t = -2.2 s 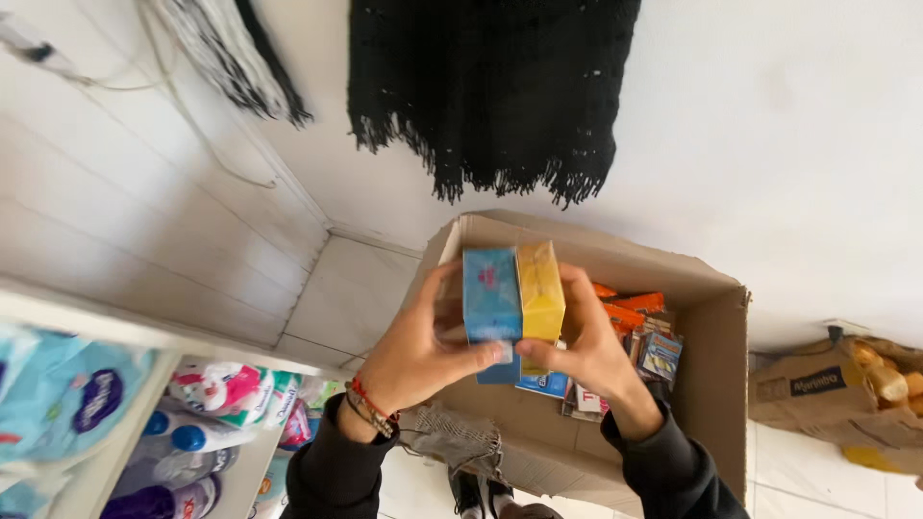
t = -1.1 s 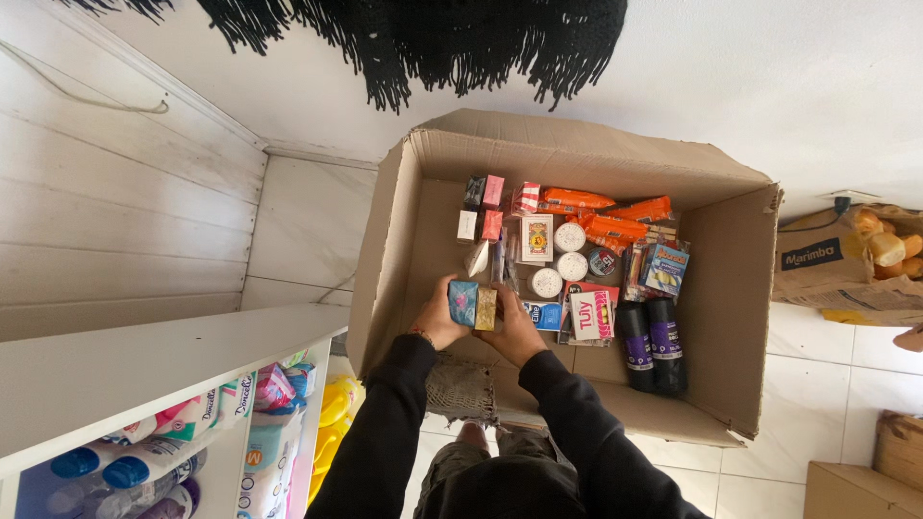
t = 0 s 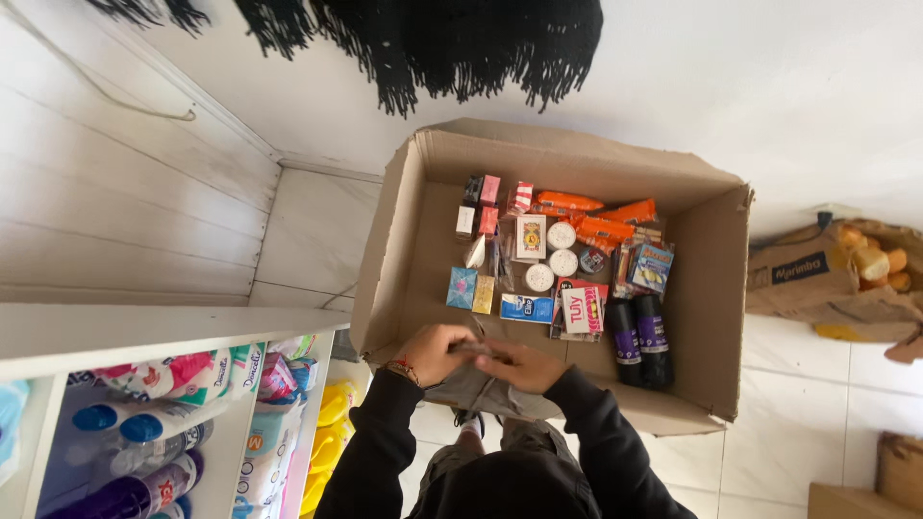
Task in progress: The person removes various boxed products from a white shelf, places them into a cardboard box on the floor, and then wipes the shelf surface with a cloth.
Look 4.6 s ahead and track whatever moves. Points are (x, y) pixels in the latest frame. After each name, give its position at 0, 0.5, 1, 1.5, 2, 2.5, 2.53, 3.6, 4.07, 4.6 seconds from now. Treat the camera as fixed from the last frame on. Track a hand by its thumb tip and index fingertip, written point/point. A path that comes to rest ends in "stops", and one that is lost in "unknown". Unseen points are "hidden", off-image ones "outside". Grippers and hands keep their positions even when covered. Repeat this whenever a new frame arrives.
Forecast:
grey-beige woven cloth: (475, 381) (493, 271) (329, 296) outside hidden hidden hidden hidden hidden hidden
left hand: (484, 360)/(484, 355) (484, 280)/(441, 238) (236, 304)/(203, 320) unknown
right hand: (473, 356)/(468, 358) (514, 271)/(522, 212) (369, 243)/(347, 200) outside unknown

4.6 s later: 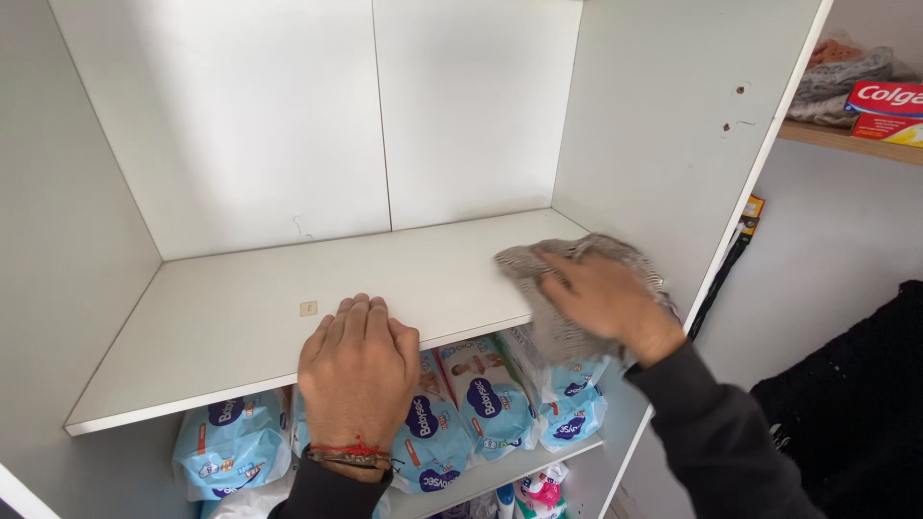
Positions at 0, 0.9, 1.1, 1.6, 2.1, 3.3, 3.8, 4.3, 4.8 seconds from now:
grey-beige woven cloth: (580, 293) (520, 301) (542, 280) (440, 272) (519, 300) (503, 300) (469, 278) (535, 280) (477, 250)
left hand: (389, 317)/(382, 305) (390, 323)/(381, 308) (393, 320)/(382, 306) (389, 321)/(380, 306) (386, 325)/(378, 314) (374, 292)/(363, 306) (392, 307)/(369, 299) (388, 316)/(365, 307) (393, 301)/(369, 313)
right hand: (536, 269)/(524, 247) (469, 298)/(459, 264) (508, 279)/(492, 252) (389, 273)/(402, 238) (474, 295)/(467, 266) (443, 292)/(454, 277) (412, 273)/(439, 255) (475, 276)/(479, 246) (425, 241)/(449, 222)

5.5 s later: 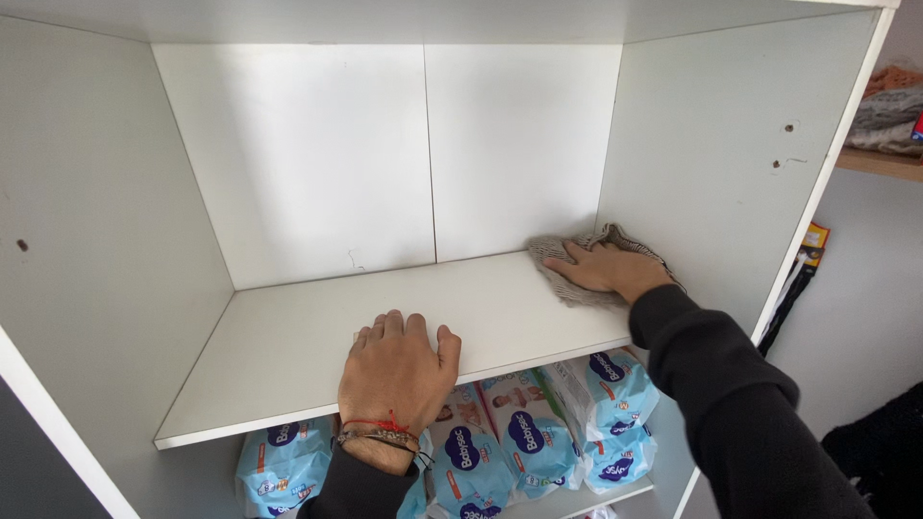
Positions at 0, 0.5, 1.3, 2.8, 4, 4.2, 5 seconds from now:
grey-beige woven cloth: (594, 267) (498, 306) (481, 320) (629, 292) (637, 326) (642, 303) (494, 324)
right hand: (541, 255)/(562, 239) (455, 316)/(448, 281) (435, 333)/(424, 294) (569, 282)/(569, 255) (589, 332)/(572, 304) (581, 285)/(587, 271) (448, 326)/(439, 291)

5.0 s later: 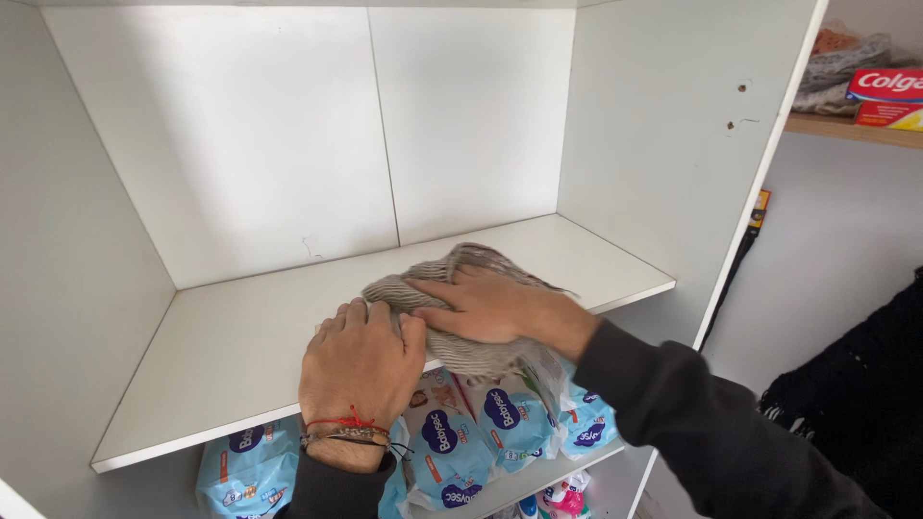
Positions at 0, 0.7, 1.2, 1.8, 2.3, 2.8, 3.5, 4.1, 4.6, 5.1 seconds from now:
grey-beige woven cloth: (461, 307) (565, 268) (484, 284) (435, 297) (428, 278) (218, 321) (431, 286) (192, 352) (344, 353) (201, 347)
left hand: (400, 317)/(382, 329) (402, 325)/(377, 334) (405, 324)/(380, 324) (403, 292)/(380, 291) (504, 284)/(489, 254) (281, 297)/(272, 285) (488, 277)/(476, 259) (260, 334)/(258, 317) (423, 338)/(400, 334) (286, 313)/(266, 304)
right hand: (415, 312)/(403, 277) (510, 259)/(520, 237) (503, 237)/(495, 231) (486, 273)/(473, 268) (505, 254)/(486, 252) (503, 260)/(494, 264) (506, 267)/(490, 265) (500, 272)/(490, 266) (485, 292)/(486, 280) (490, 291)/(488, 286)

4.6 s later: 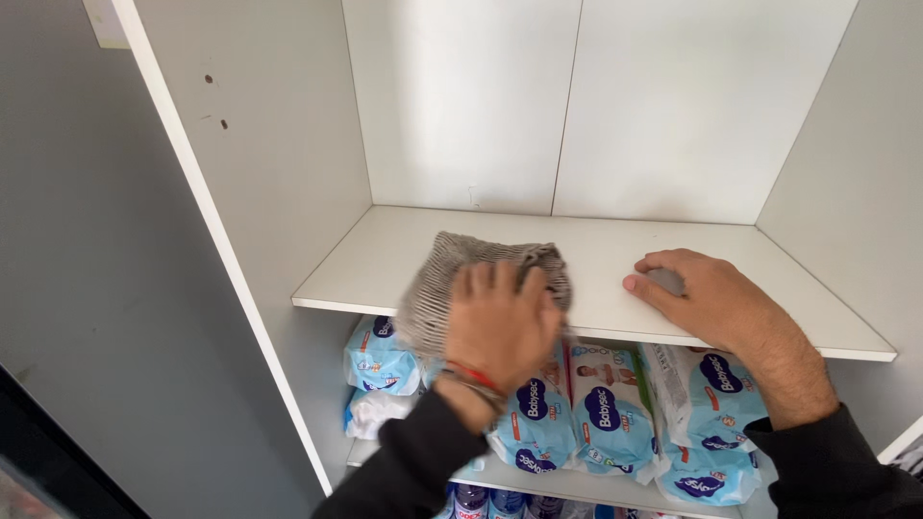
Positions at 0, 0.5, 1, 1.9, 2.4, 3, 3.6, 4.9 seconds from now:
grey-beige woven cloth: (479, 288) (382, 248) (436, 260) (416, 269) (540, 260) (389, 258) (563, 284) (571, 260)
left hand: (550, 301)/(532, 291) (444, 241)/(434, 231) (498, 258)/(482, 238) (481, 280)/(454, 247) (607, 278)/(574, 219) (442, 258)/(415, 232) (635, 308)/(595, 266) (625, 276)/(586, 251)
right hand: (631, 280)/(638, 270) (637, 280)/(639, 277) (623, 283)/(640, 278) (625, 282)/(642, 279) (636, 282)/(648, 265) (635, 282)/(647, 274) (658, 269)/(650, 270) (673, 261)/(657, 263)

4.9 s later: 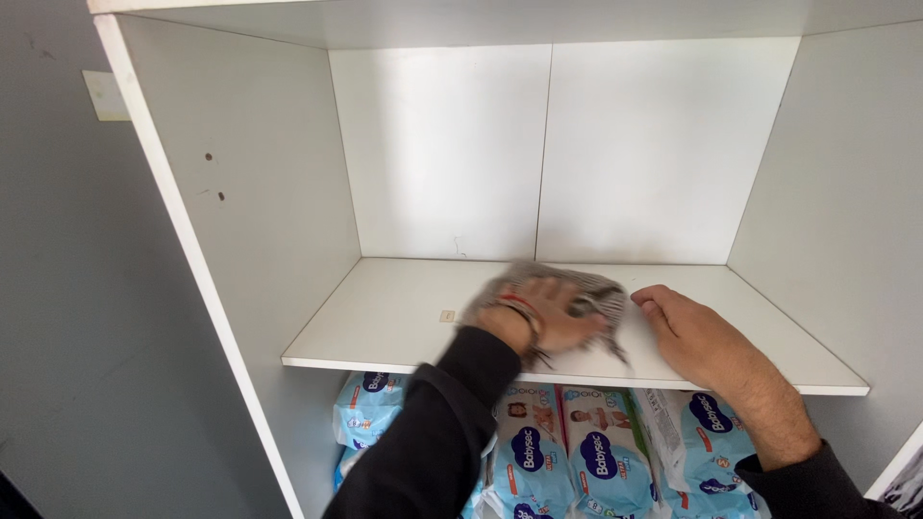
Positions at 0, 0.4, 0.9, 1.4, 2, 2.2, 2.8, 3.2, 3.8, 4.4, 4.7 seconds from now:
grey-beige woven cloth: (551, 304) (474, 326) (439, 287) (553, 335) (369, 307) (383, 289) (522, 320) (412, 338) (426, 288) (584, 319) (600, 298)
left hand: (603, 319)/(565, 293) (505, 361)/(516, 354) (490, 289)/(462, 270) (607, 350)/(592, 320) (398, 310)/(386, 286) (424, 285)/(402, 263) (572, 342)/(552, 307) (462, 358)/(455, 323) (475, 289)/(441, 267) (643, 343)/(630, 288) (481, 304)/(470, 275)
right hand: (648, 301)/(635, 303) (663, 311)/(636, 311) (662, 314)/(643, 300) (665, 312)/(640, 297) (662, 317)/(634, 311) (663, 317)/(634, 315) (662, 315)/(632, 315) (664, 317)/(635, 316) (665, 317)/(636, 317) (629, 304)/(635, 270) (623, 306)/(630, 267)

